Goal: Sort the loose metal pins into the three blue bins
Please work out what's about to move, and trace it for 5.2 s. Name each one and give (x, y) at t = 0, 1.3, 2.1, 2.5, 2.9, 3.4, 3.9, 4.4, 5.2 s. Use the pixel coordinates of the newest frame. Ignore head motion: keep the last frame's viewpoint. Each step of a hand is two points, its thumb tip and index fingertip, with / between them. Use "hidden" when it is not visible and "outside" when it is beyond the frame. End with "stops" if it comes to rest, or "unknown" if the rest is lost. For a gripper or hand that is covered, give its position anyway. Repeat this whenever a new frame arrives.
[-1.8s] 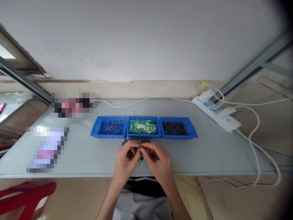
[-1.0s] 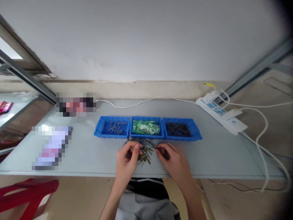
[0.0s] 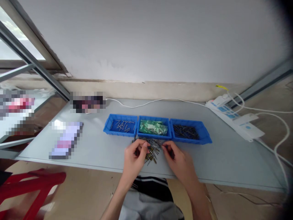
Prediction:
silver metal pin: (160, 145) (152, 146) (151, 146) (150, 146) (140, 140) hidden hidden hidden hidden
silver metal pin: hidden hidden hidden hidden hidden hidden hidden (161, 148) (153, 149)
left hand: (146, 142)/(149, 148) (151, 149)/(151, 150) (149, 149)/(150, 149) (148, 149)/(149, 148) (139, 141)/(138, 143) (121, 136)/(124, 134) (142, 146)/(147, 145) (145, 147)/(150, 147) (152, 151)/(157, 149)
right hand: (164, 147)/(164, 149) (155, 149)/(152, 146) (155, 149)/(151, 147) (153, 149)/(151, 147) (154, 149)/(151, 144) (164, 147)/(160, 144) (164, 148)/(162, 145) (164, 149)/(165, 151) (156, 149)/(157, 139)

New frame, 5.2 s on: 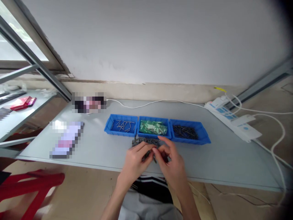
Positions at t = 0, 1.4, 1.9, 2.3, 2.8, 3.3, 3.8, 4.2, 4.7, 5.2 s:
left hand: (152, 151)/(157, 148) (150, 149)/(153, 150) (149, 149)/(152, 149) (149, 148)/(151, 149) (124, 129)/(124, 124) (142, 143)/(145, 143) (150, 148)/(155, 147) (148, 145)/(149, 146) (148, 147)/(148, 147) (146, 147)/(146, 147)
right hand: (156, 148)/(157, 138) (159, 148)/(156, 145) (157, 148)/(153, 146) (157, 148)/(153, 147) (157, 147)/(153, 146) (151, 146)/(150, 147) (154, 147)/(154, 149) (156, 148)/(155, 143) (156, 148)/(153, 145) (155, 148)/(152, 147)

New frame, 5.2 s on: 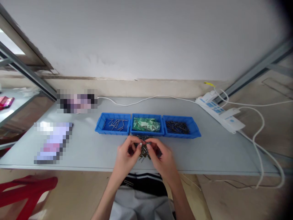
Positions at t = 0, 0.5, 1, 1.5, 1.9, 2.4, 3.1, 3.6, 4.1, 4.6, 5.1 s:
silver metal pin: (143, 143) (143, 143) (143, 143) (143, 143) (143, 143) (122, 133) hidden hidden hidden hidden hidden
silver metal pin: hidden hidden hidden hidden hidden hidden hidden (138, 139) (141, 139) (147, 140) (144, 142)
left hand: (140, 145)/(140, 144) (139, 145)/(139, 144) (139, 144)/(138, 145) (140, 144)/(140, 145) (140, 145)/(141, 145) (121, 134)/(122, 134) (133, 142)/(137, 139) (133, 141)/(137, 140) (137, 143)/(141, 137) (142, 142)/(146, 143) (140, 143)/(143, 144)
right hand: (148, 145)/(145, 144) (148, 145)/(145, 144) (148, 145)/(145, 144) (148, 145)/(145, 144) (148, 145)/(145, 144) (148, 145)/(145, 144) (144, 143)/(143, 144) (141, 140)/(140, 140) (144, 141)/(143, 143) (150, 142)/(148, 141) (148, 143)/(145, 146)

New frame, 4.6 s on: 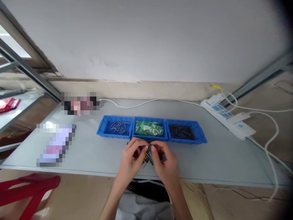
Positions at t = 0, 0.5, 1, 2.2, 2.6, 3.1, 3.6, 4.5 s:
dark metal pin: hidden hidden hidden hidden (140, 151) (144, 149) (147, 148) (146, 148)
left hand: (145, 146)/(148, 148) (142, 148)/(145, 149) (143, 149)/(145, 150) (131, 144)/(135, 143) (130, 143)/(134, 144) (139, 147)/(142, 146) (147, 148)/(146, 148) (143, 149)/(143, 149)
right hand: (153, 147)/(151, 146) (151, 149)/(148, 151) (151, 149)/(148, 150) (139, 152)/(138, 148) (140, 150)/(142, 154) (147, 149)/(147, 151) (152, 149)/(151, 151) (149, 150)/(147, 150)

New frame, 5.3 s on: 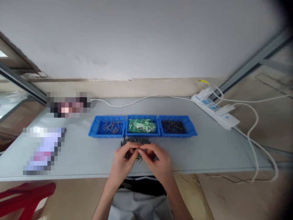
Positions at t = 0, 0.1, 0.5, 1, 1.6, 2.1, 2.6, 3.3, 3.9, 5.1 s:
dark metal pin: (139, 149) (144, 146) (174, 131) hidden hidden hidden hidden hidden hidden hidden
silver metal pin: hidden hidden hidden (146, 142) (138, 146) (137, 144) (137, 142) hidden hidden hidden
left hand: (139, 149)/(141, 149) (138, 148)/(141, 144) (132, 143)/(134, 145) (132, 142)/(135, 145) (136, 147)/(139, 147) (135, 146)/(138, 146) (135, 145)/(138, 143) (121, 139)/(128, 136) (127, 143)/(133, 144) (137, 150)/(139, 149)
right hand: (141, 150)/(139, 152) (148, 145)/(147, 145) (174, 133)/(173, 131) (149, 143)/(147, 144) (140, 147)/(138, 145) (141, 147)/(139, 144) (150, 142)/(147, 142) (143, 145)/(142, 146) (142, 146)/(142, 147) (140, 148)/(135, 149)

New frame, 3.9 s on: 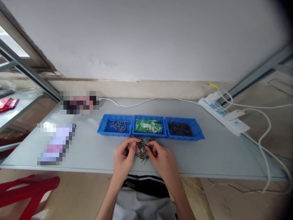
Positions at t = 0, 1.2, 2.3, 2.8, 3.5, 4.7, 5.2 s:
silver metal pin: (146, 145) (143, 146) (143, 144) (120, 132) hidden hidden hidden
silver metal pin: hidden hidden hidden hidden hidden (150, 149) (144, 147)
left hand: (134, 142)/(139, 143) (143, 149)/(145, 148) (142, 146)/(143, 147) (118, 136)/(120, 133) (125, 143)/(128, 143) (140, 149)/(143, 145) (142, 148)/(147, 147)
right hand: (148, 146)/(147, 147) (146, 147)/(142, 148) (149, 146)/(143, 144) (153, 143)/(147, 143) (147, 152)/(145, 149) (153, 149)/(154, 153) (147, 148)/(145, 149)

